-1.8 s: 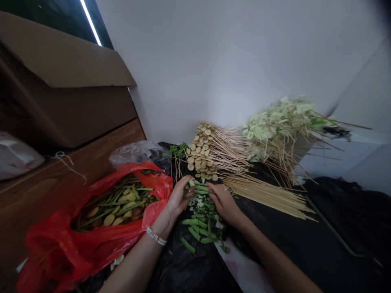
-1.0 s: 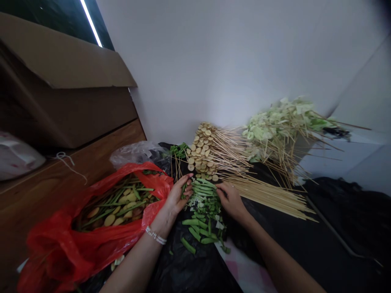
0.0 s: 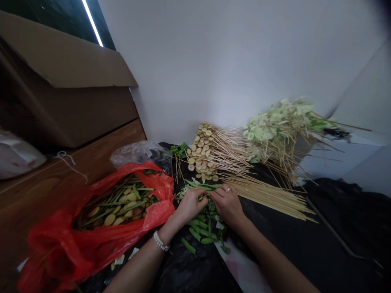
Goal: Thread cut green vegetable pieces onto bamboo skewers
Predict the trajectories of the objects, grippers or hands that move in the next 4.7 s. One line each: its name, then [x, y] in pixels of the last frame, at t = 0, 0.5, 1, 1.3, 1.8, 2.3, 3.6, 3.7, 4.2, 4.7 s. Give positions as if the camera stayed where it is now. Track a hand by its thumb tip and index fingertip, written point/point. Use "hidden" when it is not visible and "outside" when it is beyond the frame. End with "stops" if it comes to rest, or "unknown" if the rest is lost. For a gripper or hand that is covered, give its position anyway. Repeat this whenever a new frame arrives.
handful of green bean pieces: hidden hidden hidden hidden hidden hidden [194, 192] [191, 190] [190, 191] [183, 190]
green bean pod: [208, 194] [207, 192] [230, 188] [220, 195] [213, 191] [212, 181] [211, 188] [210, 186] [202, 190] hidden
left hand: [205, 197]/[210, 198] [204, 194]/[206, 197] [207, 200]/[212, 197] [215, 202]/[219, 202] [204, 195]/[207, 197] [211, 197]/[212, 200] [201, 182]/[201, 188] [198, 180]/[198, 186] [194, 177]/[194, 182] [185, 175]/[188, 173]
right hand: [211, 196]/[210, 198] [212, 195]/[207, 194] [233, 176]/[230, 174] [222, 182]/[220, 180] [221, 184]/[219, 184] [222, 183]/[222, 183] [218, 186]/[217, 187] [218, 186]/[216, 185] [209, 196]/[206, 195] [203, 209]/[198, 205]

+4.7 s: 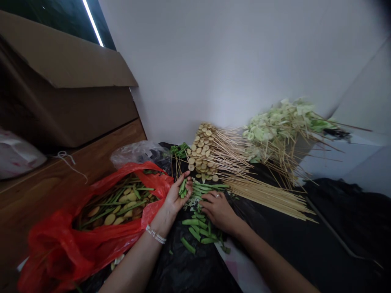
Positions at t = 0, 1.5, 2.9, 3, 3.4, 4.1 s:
left hand: [185, 175]/[188, 173] [208, 192]/[211, 193] [210, 191]/[207, 198] [210, 191]/[208, 199] [209, 193]/[209, 200] [207, 188]/[206, 198]
right hand: [203, 209]/[198, 205] [214, 194]/[209, 191] [211, 196]/[209, 192] [211, 197]/[210, 194] [213, 196]/[211, 199] [212, 197]/[208, 198]

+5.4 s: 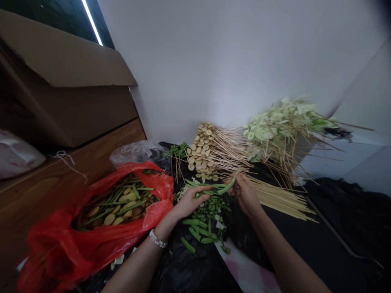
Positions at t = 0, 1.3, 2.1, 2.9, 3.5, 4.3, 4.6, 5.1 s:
handful of green bean pieces: hidden hidden hidden hidden hidden [200, 205] [202, 200] [190, 187]
long curved green bean pod: [227, 187] [210, 196] [210, 189] [214, 189] [211, 195] [207, 200] [209, 190] [206, 192]
left hand: [211, 196]/[214, 189] [207, 199]/[207, 205] [208, 190]/[207, 196] [213, 199]/[210, 196] [211, 200]/[210, 204] [208, 194]/[207, 206] [207, 188]/[208, 198] [190, 175]/[193, 181]
right hand: [236, 175]/[232, 176] [213, 201]/[212, 202] [215, 193]/[210, 193] [214, 189]/[220, 189] [213, 197]/[210, 196] [211, 198]/[209, 205] [213, 193]/[210, 193] [212, 193]/[212, 194]

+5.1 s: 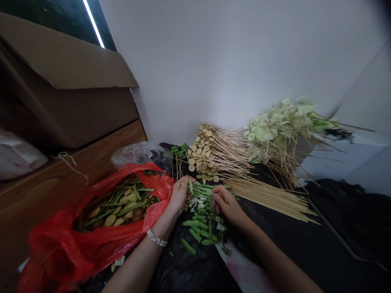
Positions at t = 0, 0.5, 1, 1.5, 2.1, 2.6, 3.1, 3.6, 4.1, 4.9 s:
handful of green bean pieces: [191, 188] [195, 189] [197, 192] [197, 192] [194, 202] [199, 213] [204, 226] stops
left hand: [190, 176]/[194, 182] [206, 190]/[207, 186] [211, 194]/[209, 192] [210, 193]/[208, 191] [202, 194]/[203, 197] [218, 216]/[224, 227] [204, 190]/[209, 193] [196, 179]/[197, 180] [199, 182]/[198, 182] [206, 199]/[210, 198]
right hand: [213, 194]/[213, 195] [217, 192]/[211, 188] [212, 193]/[210, 191] [215, 190]/[215, 194] [219, 188]/[219, 198] [224, 185]/[221, 190] [222, 191]/[219, 188] [225, 187]/[222, 187] [220, 189]/[218, 185] [215, 197]/[212, 200]

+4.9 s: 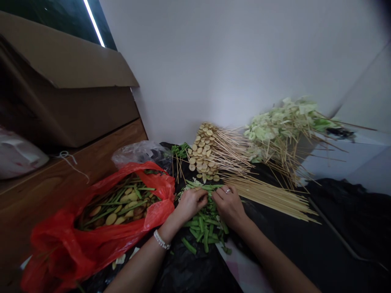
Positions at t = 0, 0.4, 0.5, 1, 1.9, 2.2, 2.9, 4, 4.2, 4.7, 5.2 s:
green bean pod: [210, 190] [209, 189] [209, 189] [236, 181] [209, 188] [210, 191] [211, 189] [216, 191] [216, 192] [213, 187] [210, 189]
left hand: [206, 198]/[211, 197] [206, 192]/[206, 194] [205, 189]/[204, 192] [199, 188]/[200, 192] [208, 193]/[212, 194] [210, 196]/[210, 199] [211, 192]/[211, 198] [214, 197]/[215, 205] [214, 197]/[214, 204] [206, 186]/[207, 192] [206, 186]/[208, 184]
right hand: [215, 197]/[213, 199] [214, 196]/[211, 195] [214, 195]/[211, 193] [237, 181]/[236, 179] [219, 191]/[212, 184] [215, 195]/[215, 198] [217, 191]/[213, 191] [223, 183]/[224, 183] [220, 185]/[221, 185] [221, 185]/[224, 187] [215, 189]/[218, 189]

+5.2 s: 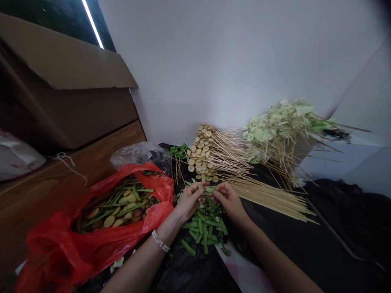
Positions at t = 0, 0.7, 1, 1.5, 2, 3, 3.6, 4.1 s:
green bean pod: [209, 190] [201, 190] [198, 190] [193, 191] [195, 192] [195, 192] hidden hidden
slender green bean pod: hidden [208, 187] [207, 187] [208, 191] [209, 191] [209, 189] [226, 190] [236, 180]
left hand: [206, 187]/[207, 185] [190, 177]/[191, 176] [195, 180]/[196, 177] [204, 185]/[201, 192] [207, 191]/[208, 196] [207, 189]/[204, 192] [204, 194]/[204, 196] [197, 193]/[198, 197]
right hand: [214, 190]/[218, 190] [220, 190]/[217, 191] [219, 190]/[216, 191] [211, 196]/[210, 191] [214, 195]/[213, 193] [215, 192]/[211, 193] [227, 181]/[227, 182] [239, 176]/[240, 176]

